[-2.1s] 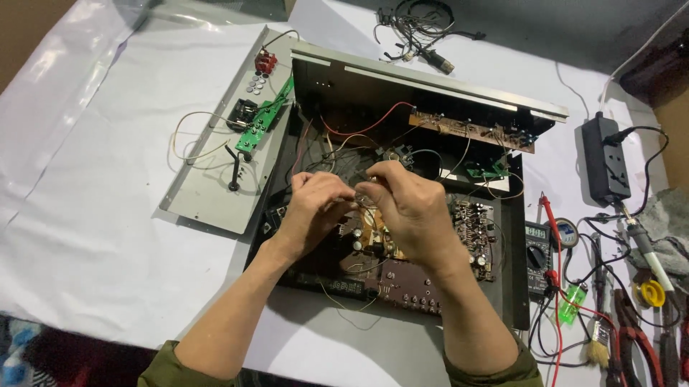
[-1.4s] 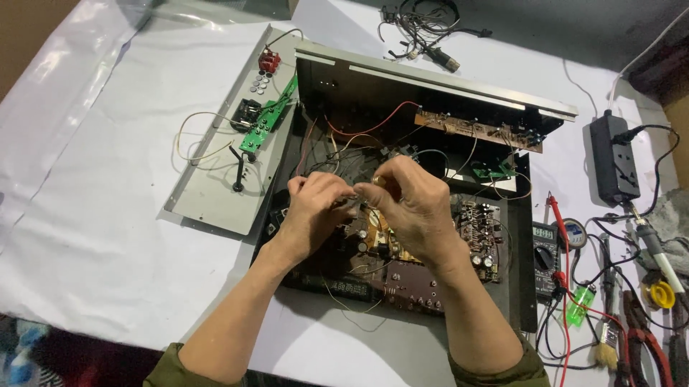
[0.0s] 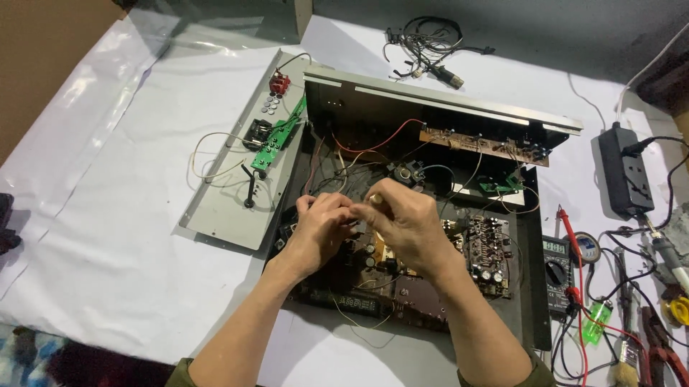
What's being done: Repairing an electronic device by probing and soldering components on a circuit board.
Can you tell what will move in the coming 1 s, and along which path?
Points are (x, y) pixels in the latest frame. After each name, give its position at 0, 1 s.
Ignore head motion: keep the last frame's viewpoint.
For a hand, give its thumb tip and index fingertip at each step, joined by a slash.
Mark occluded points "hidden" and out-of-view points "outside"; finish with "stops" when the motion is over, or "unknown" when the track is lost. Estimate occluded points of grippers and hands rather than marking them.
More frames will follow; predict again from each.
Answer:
right hand: (357, 204)/(365, 208) (377, 207)/(359, 195)

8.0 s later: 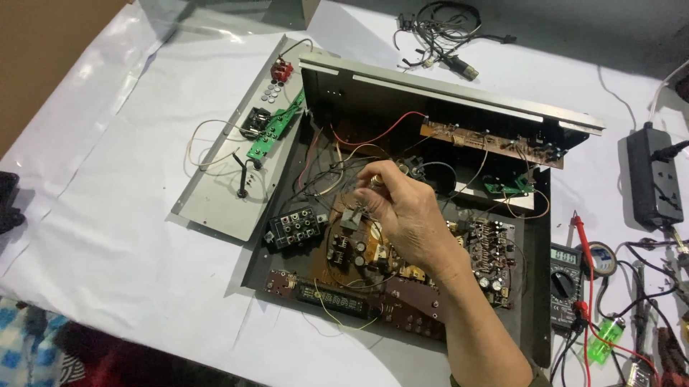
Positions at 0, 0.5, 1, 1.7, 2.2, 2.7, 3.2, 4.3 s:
small clear screwdriver with brass cap: (371, 186) (362, 196) (356, 202) (349, 198) (350, 205) (344, 206) (355, 196) (360, 189)
right hand: (359, 192)/(360, 180) (360, 201)/(347, 185) (342, 212)/(344, 204) (343, 199)/(336, 185) (346, 202)/(349, 193) (347, 203)/(332, 200) (354, 194)/(348, 190) (349, 189)/(358, 180)

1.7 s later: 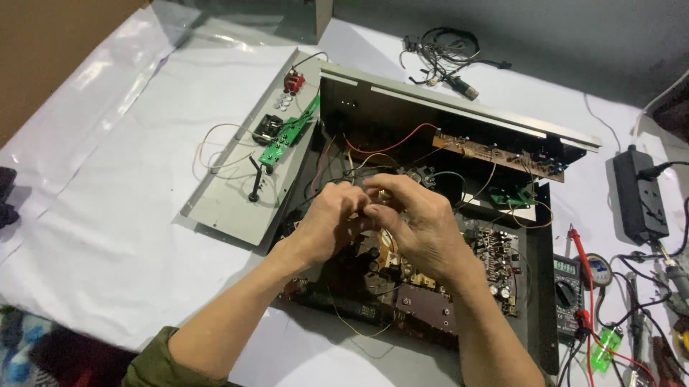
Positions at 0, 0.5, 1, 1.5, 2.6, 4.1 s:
left hand: (376, 223)/(365, 218) (362, 225)/(359, 215) (359, 234)/(357, 222) stops
right hand: (372, 201)/(364, 188) (374, 204)/(377, 195) (375, 205)/(362, 201) (380, 197)/(374, 193) (373, 193)/(382, 184) (380, 196)/(378, 188)

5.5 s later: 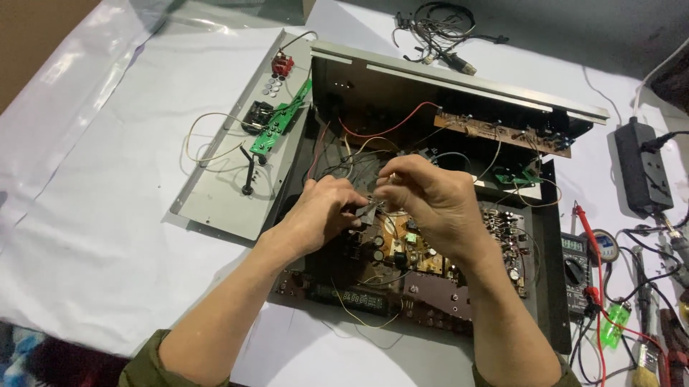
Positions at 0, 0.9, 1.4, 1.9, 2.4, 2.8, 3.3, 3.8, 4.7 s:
small clear screwdriver with brass cap: (386, 186) (384, 188) (388, 185) (384, 185) (391, 183) (380, 193) (379, 197) (383, 197) (564, 196)
right hand: (383, 187)/(376, 174) (381, 189)/(367, 170) (381, 187)/(369, 167) (378, 186)/(371, 168) (378, 186)/(382, 177) (375, 191)/(364, 180) (376, 193)/(360, 179) (376, 197)/(357, 178) (564, 191)/(554, 165)

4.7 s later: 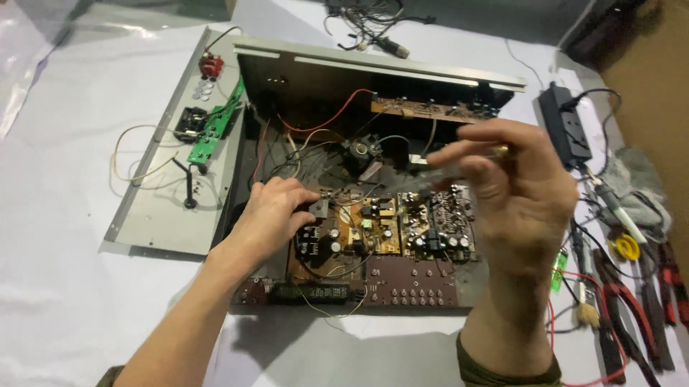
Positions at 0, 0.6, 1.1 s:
small clear screwdriver with brass cap: (474, 164) (620, 198) hidden
right hand: (472, 160)/(463, 137) (602, 197)/(609, 199) (608, 213)/(618, 212)

